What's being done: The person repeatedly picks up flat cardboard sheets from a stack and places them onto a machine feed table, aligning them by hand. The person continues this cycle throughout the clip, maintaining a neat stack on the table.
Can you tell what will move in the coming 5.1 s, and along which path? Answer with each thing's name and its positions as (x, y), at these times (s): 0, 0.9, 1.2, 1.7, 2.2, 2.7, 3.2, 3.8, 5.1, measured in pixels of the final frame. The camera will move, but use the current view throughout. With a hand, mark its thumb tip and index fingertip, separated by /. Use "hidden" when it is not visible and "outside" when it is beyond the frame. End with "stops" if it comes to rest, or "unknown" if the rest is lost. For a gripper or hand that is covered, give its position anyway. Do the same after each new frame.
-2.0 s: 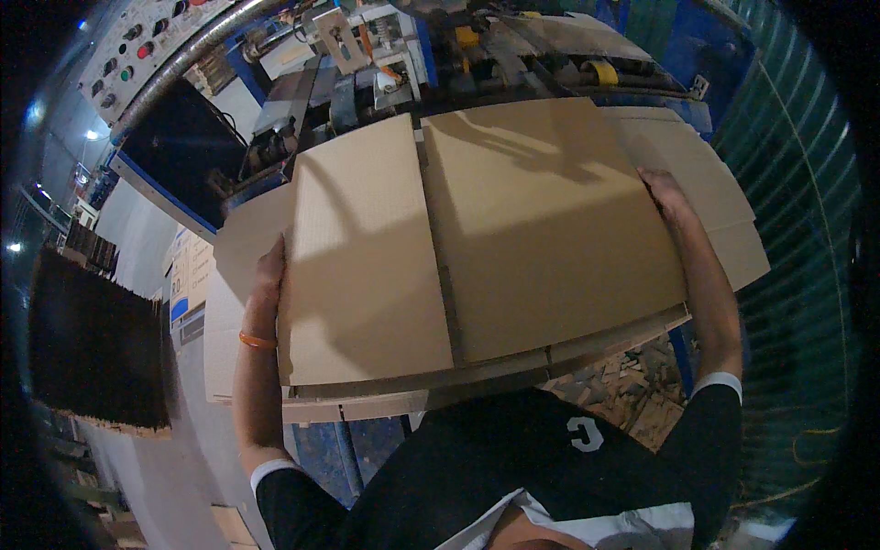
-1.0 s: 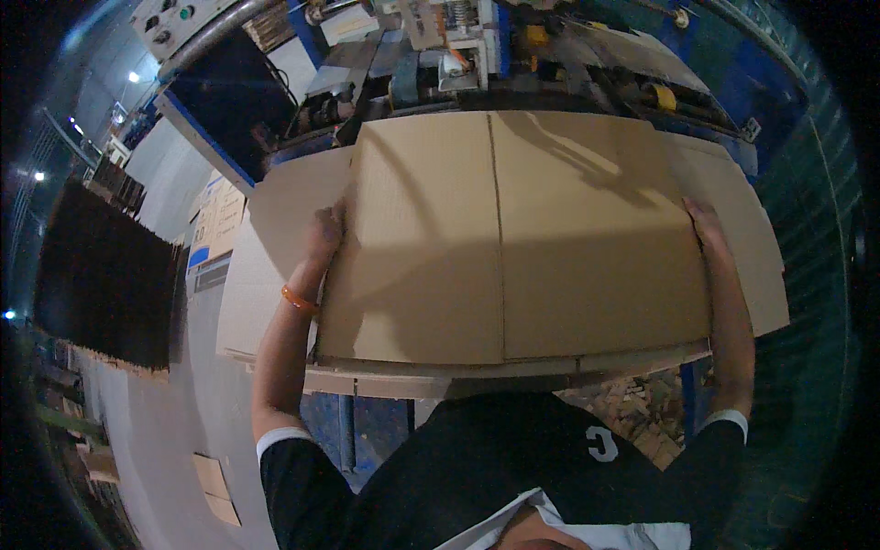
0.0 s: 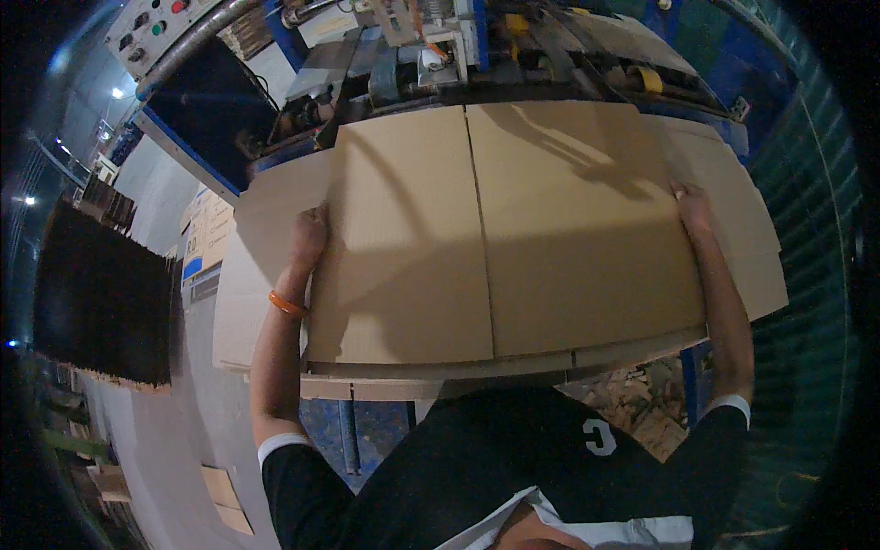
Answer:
brown cardboard sheet: (502, 227) (501, 228) (496, 212) (485, 115) (492, 49) hidden hidden hidden hidden
brown cardboard sheet: hidden (503, 350) (503, 350) (503, 350) (524, 228) (499, 254) (507, 241) (481, 125) hidden
brown cardboard sheet: hidden hidden hidden hidden hidden hidden (696, 211) (696, 211) (493, 271)
left hand: (324, 205)/(324, 213) (342, 229)/(313, 197) (402, 338)/(383, 269) (382, 184)/(359, 140) (245, 336)/(224, 340) (246, 343)/(240, 328) (383, 350)/(408, 322) (398, 179)/(393, 144) (235, 347)/(226, 331)
right hand: (672, 182)/(677, 186) (665, 208)/(674, 186) (640, 311)/(649, 251) (595, 182)/(608, 149) (745, 281)/(759, 280) (722, 333)/(730, 316) (621, 353)/(611, 333) (575, 177)/(574, 146) (738, 343)/(760, 321)

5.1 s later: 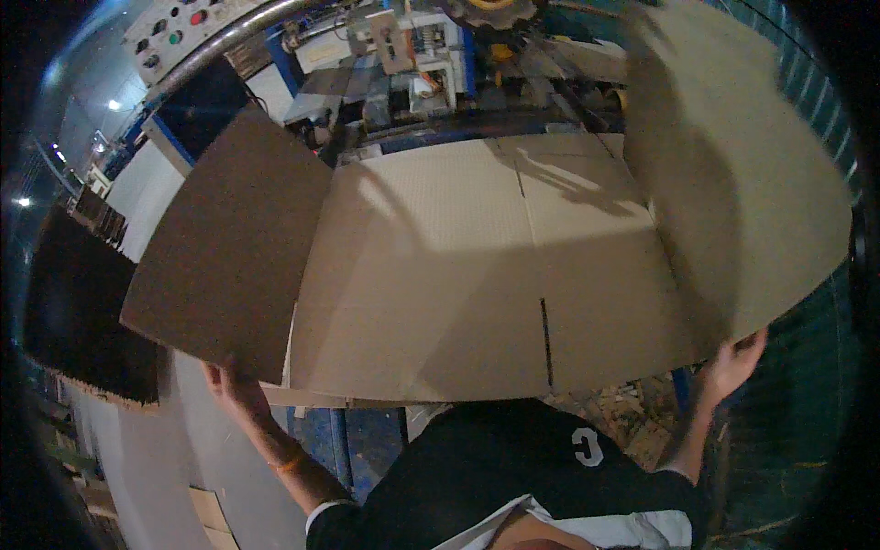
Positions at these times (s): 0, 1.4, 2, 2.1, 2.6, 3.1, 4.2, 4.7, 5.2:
brown cardboard sheet: (484, 268) (485, 106) hidden hidden hidden hidden hidden hidden hidden
brown cardboard sheet: hidden (505, 239) (482, 253) (482, 249) (442, 252) (490, 265) (451, 150) (425, 114) hidden
brown cardboard sheet: hidden hidden hidden hidden hidden (398, 288) (398, 288) (398, 288) (412, 274)
left hand: (232, 356)/(223, 339) (277, 282)/(246, 268) (181, 336)/(168, 339) (181, 329)/(171, 324) (180, 298)/(176, 283) (392, 370)/(420, 346) (403, 193)/(403, 164) (323, 264)/(266, 258) (268, 328)/(224, 340)
right hand: (722, 333)/(742, 311) (658, 248)/(681, 229) (738, 232)/(757, 236) (747, 227)/(769, 238) (758, 253)/(765, 244) (603, 365)/(594, 345) (559, 198)/(560, 169) (629, 212)/(631, 192) (717, 258)/(730, 250)

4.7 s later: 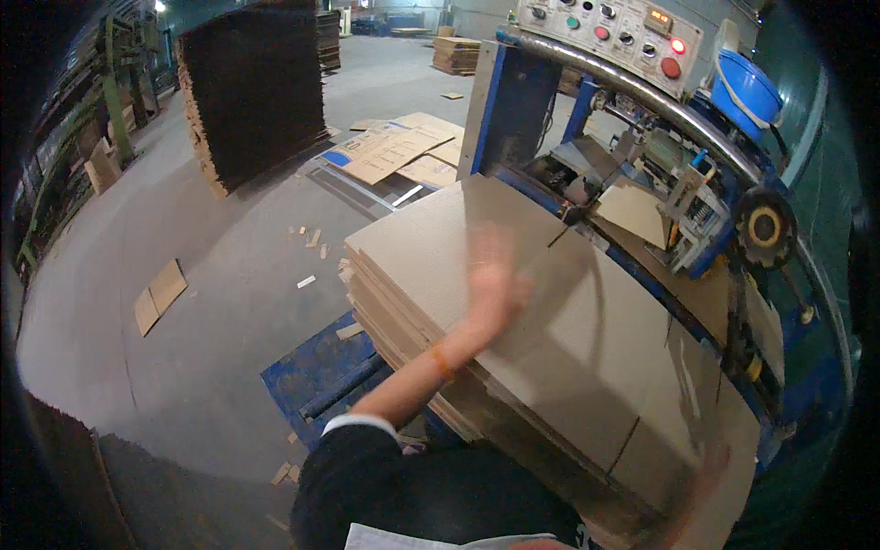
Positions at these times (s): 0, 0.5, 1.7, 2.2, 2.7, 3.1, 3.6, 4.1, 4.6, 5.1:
brown cardboard sheet: (577, 337) (590, 349) (646, 381) (611, 378) (616, 374) (615, 369) (659, 364) (659, 309) (680, 255) hidden
brown cardboard sheet: hidden hidden (741, 454) (741, 454) (741, 454) (741, 454) (741, 454) (741, 454) (741, 454) (579, 340)
left hand: (526, 279)/(501, 232) (434, 269)/(392, 237) (481, 360)/(519, 351) (507, 240)/(507, 238) (525, 249)/(521, 246) (523, 245)/(518, 241) (519, 387)/(559, 338) (592, 310)/(611, 265) (464, 264)/(421, 237) (438, 253)/(393, 228)
right hand: (700, 435)/(710, 424) (707, 517)/(718, 520) (633, 508)/(641, 492) (710, 440)/(707, 441) (705, 440)/(706, 443) (702, 434)/(703, 438) (628, 508)/(666, 468) (680, 410)/(698, 393) (691, 480)/(711, 462) (712, 496)/(725, 493)

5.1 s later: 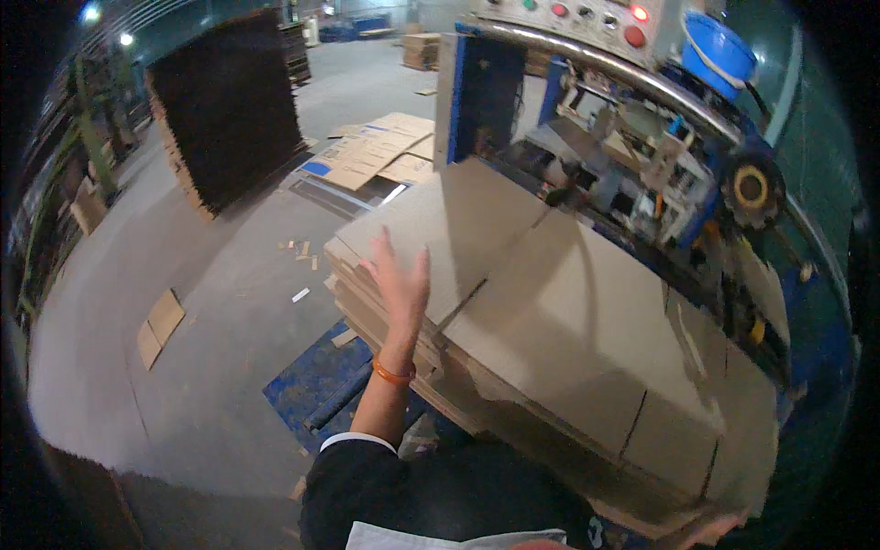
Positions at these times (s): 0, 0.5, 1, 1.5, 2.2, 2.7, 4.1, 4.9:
brown cardboard sheet: (571, 323) (627, 355) (643, 358) (637, 291) (650, 226) hidden hidden hidden
brown cardboard sheet: hidden hidden (738, 435) (738, 435) (738, 435) (572, 325) (617, 312) (645, 262)
left hand: (416, 253)/(368, 233) (396, 270)/(396, 256) (487, 366)/(522, 360) (549, 292)/(579, 271) (536, 253)/(503, 211) (403, 258)/(363, 251) (537, 319)/(572, 297) (600, 255)/(606, 240)
right hand: (728, 466)/(741, 462) (711, 526)/(726, 523) (625, 493)/(634, 475) (672, 411)/(686, 381) (689, 395)/(705, 381) (722, 440)/(737, 435) (663, 445)/(677, 415) (703, 363)/(709, 358)

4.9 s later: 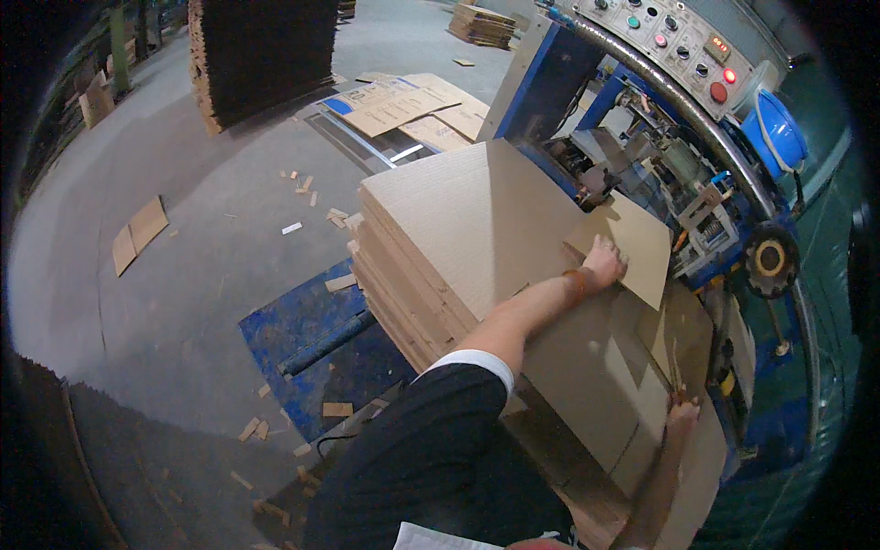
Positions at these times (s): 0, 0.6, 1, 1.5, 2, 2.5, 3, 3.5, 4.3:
brown cardboard sheet: (653, 289) (679, 248) hidden hidden hidden hidden hidden hidden hidden
brown cardboard sheet: (571, 344) (571, 344) (595, 323) (684, 364) (659, 371) (654, 356) (661, 305) (680, 269) hidden
brown cardboard sheet: hidden hidden hidden hidden (703, 471) (703, 471) (703, 471) (703, 471) (618, 375)
left hand: (617, 270)/(625, 257) (450, 244)/(401, 222) (473, 232)/(428, 189) (428, 199)/(429, 179) (512, 350)/(548, 350) (523, 329)/(559, 334) (587, 272)/(617, 266) (492, 219)/(480, 180) (390, 172)/(392, 165)
right hand: (677, 397)/(683, 394) (656, 450)/(667, 442) (680, 502)/(687, 503) outside (607, 506)/(617, 490) (609, 478)/(636, 451) (655, 402)/(671, 387) (661, 473)/(681, 471) (704, 524)/(716, 523)

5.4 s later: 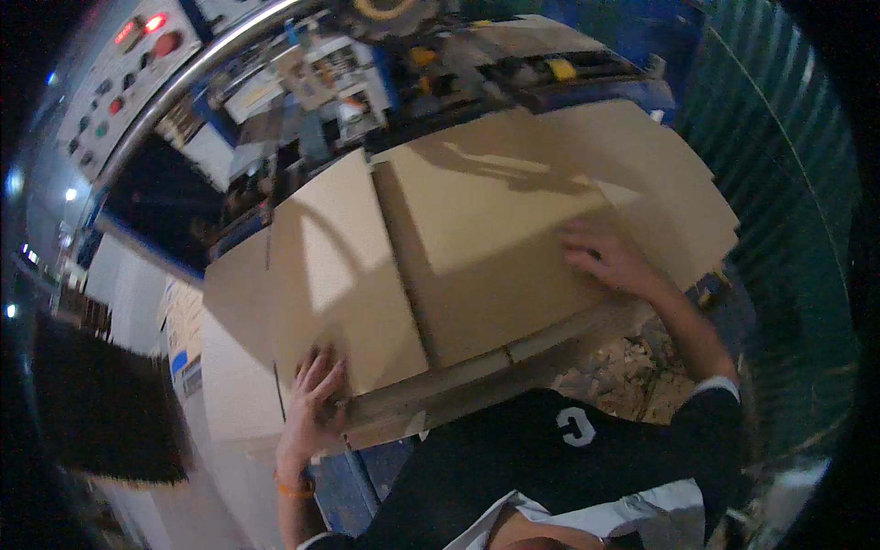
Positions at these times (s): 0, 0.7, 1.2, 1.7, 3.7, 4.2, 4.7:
brown cardboard sheet: (653, 179) (653, 179) (653, 179) (653, 179) (398, 270) (458, 281) (442, 259)
left hand: (339, 398)/(339, 361) (288, 285)/(286, 294) (293, 277)/(283, 281) (295, 273)/(268, 272) (217, 401)/(209, 388) (358, 403)/(366, 369) (360, 384)/(369, 348)
right hand: (574, 260)/(567, 234) (397, 241)/(408, 253) (392, 250)/(411, 263) (487, 269)/(487, 244) (732, 178)/(732, 165) (597, 352)/(577, 343) (566, 335)/(544, 301)

